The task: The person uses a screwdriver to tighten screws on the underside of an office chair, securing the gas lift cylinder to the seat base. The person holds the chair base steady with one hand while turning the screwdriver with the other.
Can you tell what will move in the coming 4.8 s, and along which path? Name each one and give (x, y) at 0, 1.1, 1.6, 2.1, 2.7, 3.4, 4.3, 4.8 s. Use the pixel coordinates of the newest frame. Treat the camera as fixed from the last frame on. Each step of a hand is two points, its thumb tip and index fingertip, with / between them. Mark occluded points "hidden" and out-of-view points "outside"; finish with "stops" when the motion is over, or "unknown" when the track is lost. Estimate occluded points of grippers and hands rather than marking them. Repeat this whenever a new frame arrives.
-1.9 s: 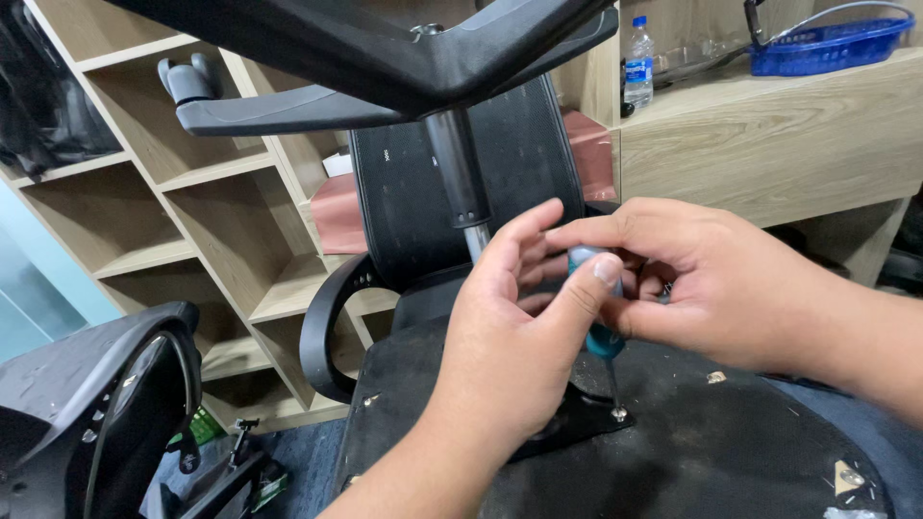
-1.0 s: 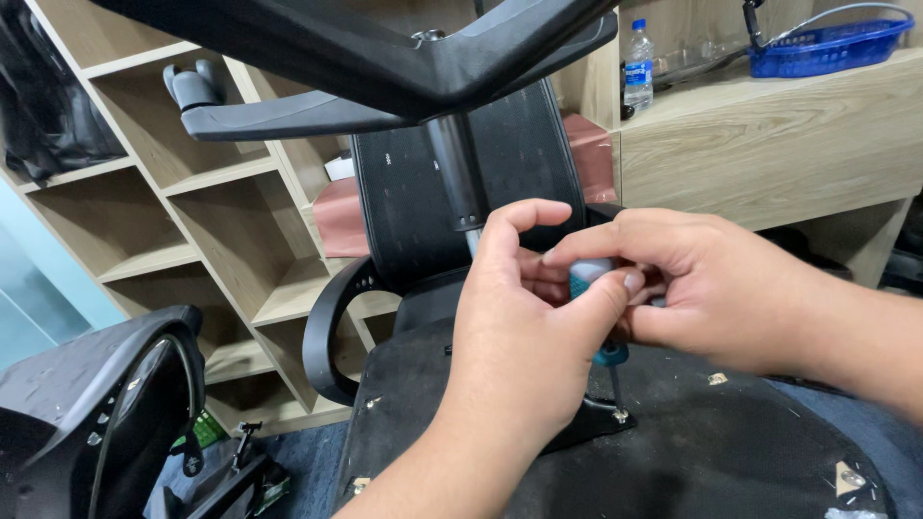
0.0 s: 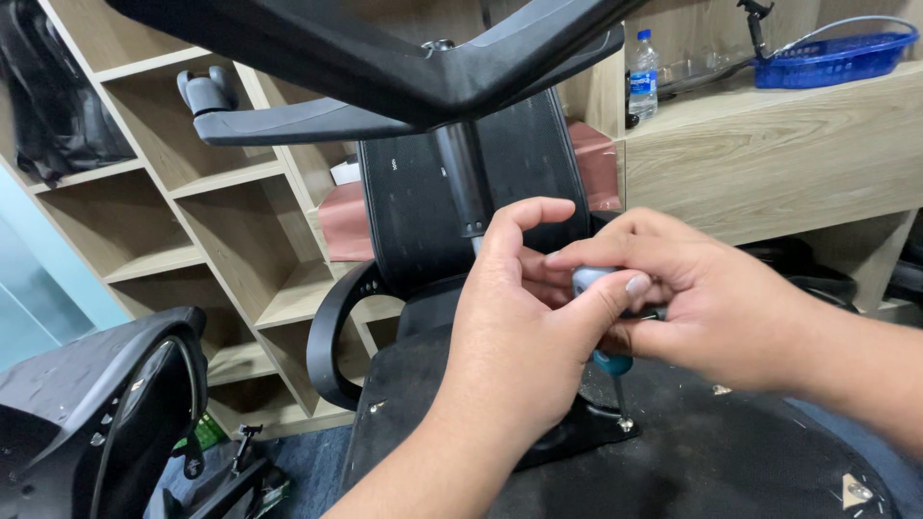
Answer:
teal and grey screwdriver: (610, 350) (625, 314) (627, 314) (627, 317) (648, 318) (634, 313) (624, 324) (651, 315)
left hand: (637, 290)/(567, 217) (560, 369)/(552, 336) stops
right hand: (593, 338)/(553, 266) (588, 274)/(600, 237) (606, 271)/(604, 237) (620, 283)/(593, 263) (633, 178)/(689, 258) (597, 226)/(617, 256) (615, 269)/(611, 274) (616, 211)/(630, 270)

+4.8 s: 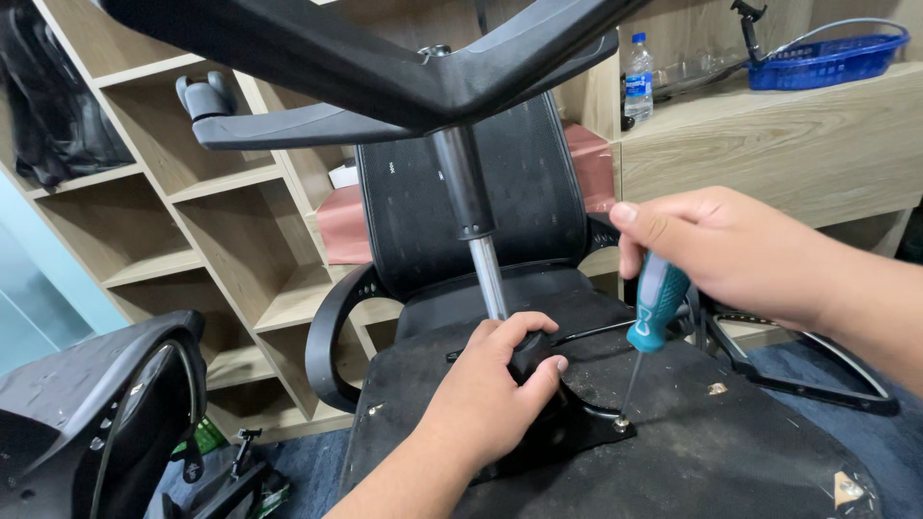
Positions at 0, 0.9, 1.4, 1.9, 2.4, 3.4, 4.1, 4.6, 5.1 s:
teal and grey screwdriver: (652, 317) (637, 311) (653, 317) (638, 319) (625, 315) (646, 318) (629, 316) (640, 319) (651, 323)
right hand: (618, 214)/(632, 272) (636, 253)/(616, 243) (660, 173)/(713, 252) (611, 260)/(640, 279) (608, 266)/(605, 237) (611, 232)/(623, 267) (616, 271)/(614, 250) (652, 258)/(642, 268) (624, 222)/(633, 284)

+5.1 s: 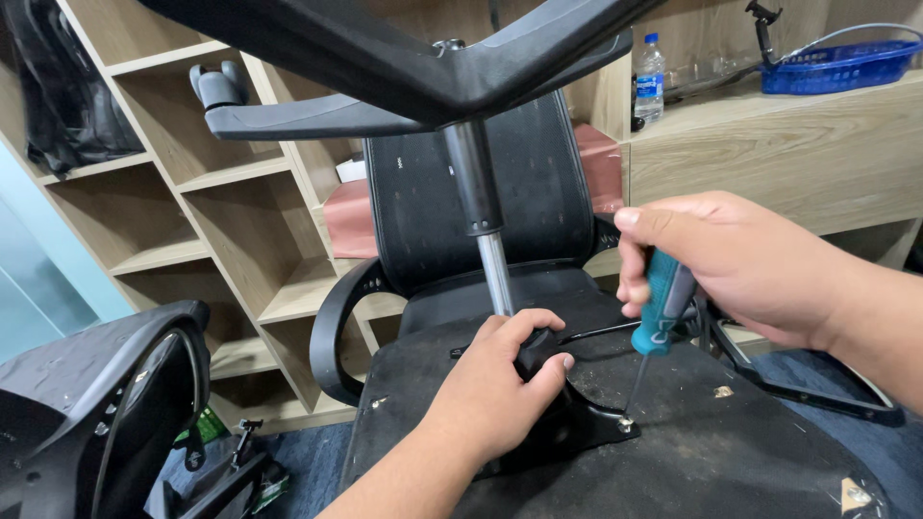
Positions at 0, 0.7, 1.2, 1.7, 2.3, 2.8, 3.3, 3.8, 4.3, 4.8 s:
right hand: (632, 219)/(640, 281) (635, 260)/(635, 253) (636, 201)/(664, 263) (640, 210)/(651, 249) (620, 250)/(638, 236) (654, 260)/(664, 277) (634, 218)/(631, 252) (620, 253)/(641, 241) (645, 264)/(625, 255) (649, 201)/(720, 253)

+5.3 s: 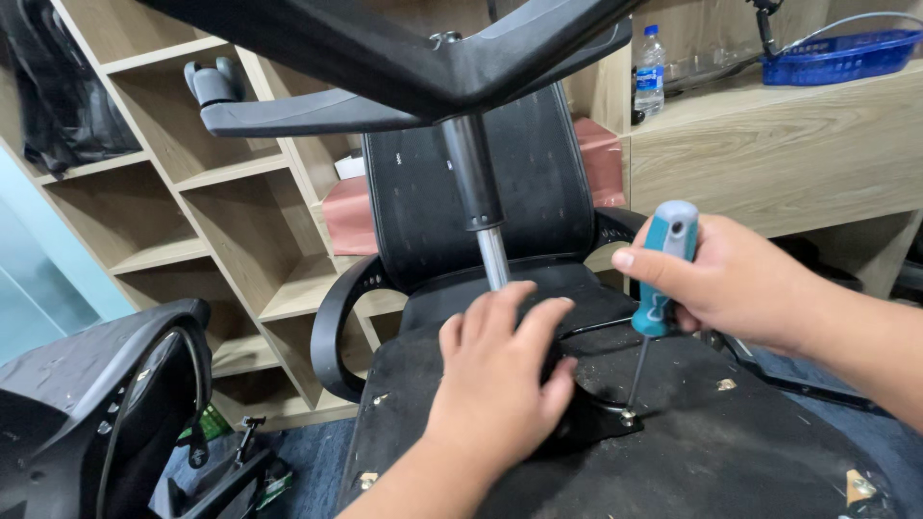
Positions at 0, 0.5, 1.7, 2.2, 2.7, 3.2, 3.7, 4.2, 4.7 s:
teal and grey screwdriver: (655, 303) (700, 305) (690, 304) stops
silver screw: (629, 417) hidden hidden hidden hidden (629, 388) hidden hidden hidden
left hand: (572, 364)/(565, 297) (626, 429)/(637, 419) (645, 434)/(620, 414) (637, 420)/(606, 421) (635, 415)/(595, 403) (646, 399)/(611, 392) (473, 292)/(467, 293) (457, 379)/(461, 387) (459, 374)/(471, 370)
right hand: (624, 261)/(637, 275) (660, 252)/(672, 278) (640, 252)/(661, 279) (638, 253)/(656, 278) (639, 254)/(660, 281) (639, 255)/(656, 278) (639, 256)/(655, 274) (637, 254)/(651, 270) (635, 255)/(653, 277)

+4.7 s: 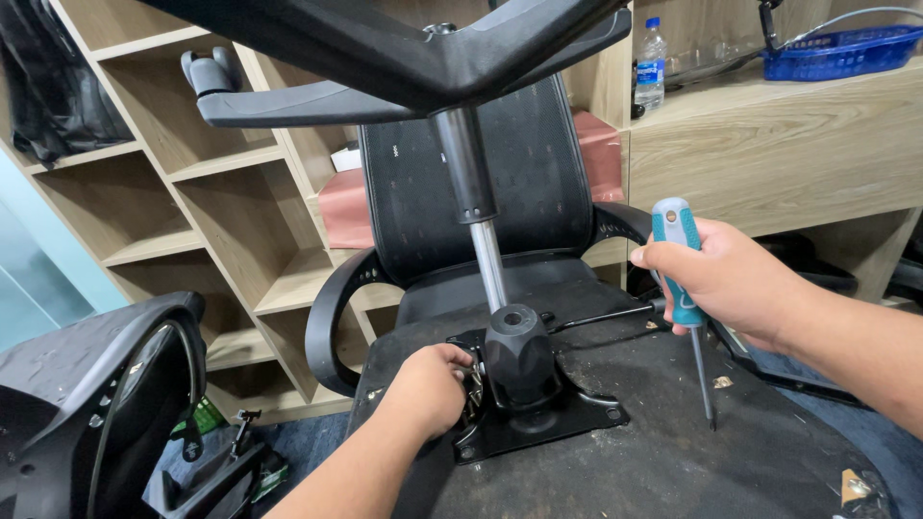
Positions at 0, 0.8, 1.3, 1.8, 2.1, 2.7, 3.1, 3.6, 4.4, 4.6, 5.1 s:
left hand: (455, 370)/(467, 365) (550, 352)/(528, 327) (559, 378)/(529, 337) (561, 383)/(530, 339) (569, 384)/(534, 335) stops

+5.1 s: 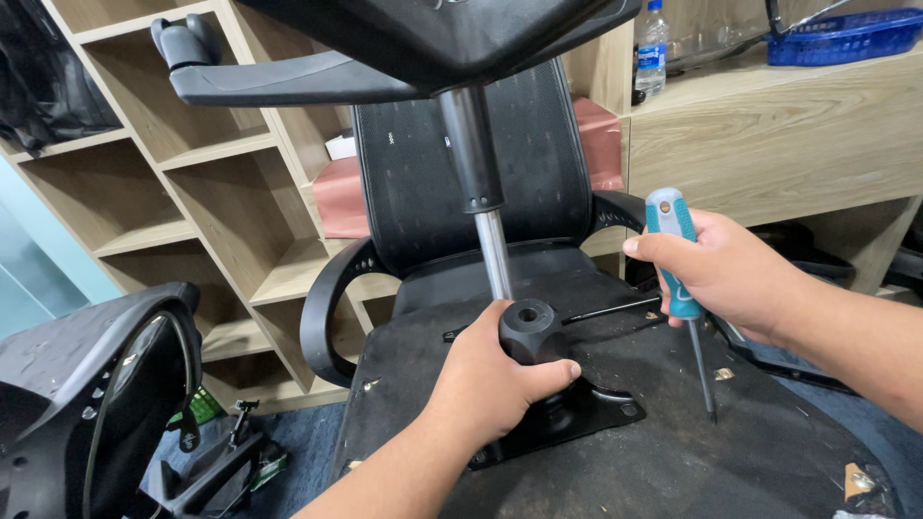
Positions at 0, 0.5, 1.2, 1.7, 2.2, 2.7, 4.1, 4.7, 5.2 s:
teal and grey screwdriver: (682, 293) (697, 263) (603, 259) (564, 301) (567, 297) (565, 299) (553, 302) stops
left hand: (574, 375)/(534, 323) (528, 294)/(537, 320) (468, 282)/(512, 299) (459, 280)/(512, 291) (481, 337)/(478, 352) (458, 422)/(453, 403) (459, 425)/(453, 406) (466, 427)/(477, 408) (452, 427)/(461, 414)
right hand: (629, 240)/(647, 266) (725, 168)/(695, 225) (613, 290)/(595, 255) (547, 370)/(555, 306) (548, 364)/(552, 304) (546, 364)/(550, 307) (542, 368)/(539, 295) stops

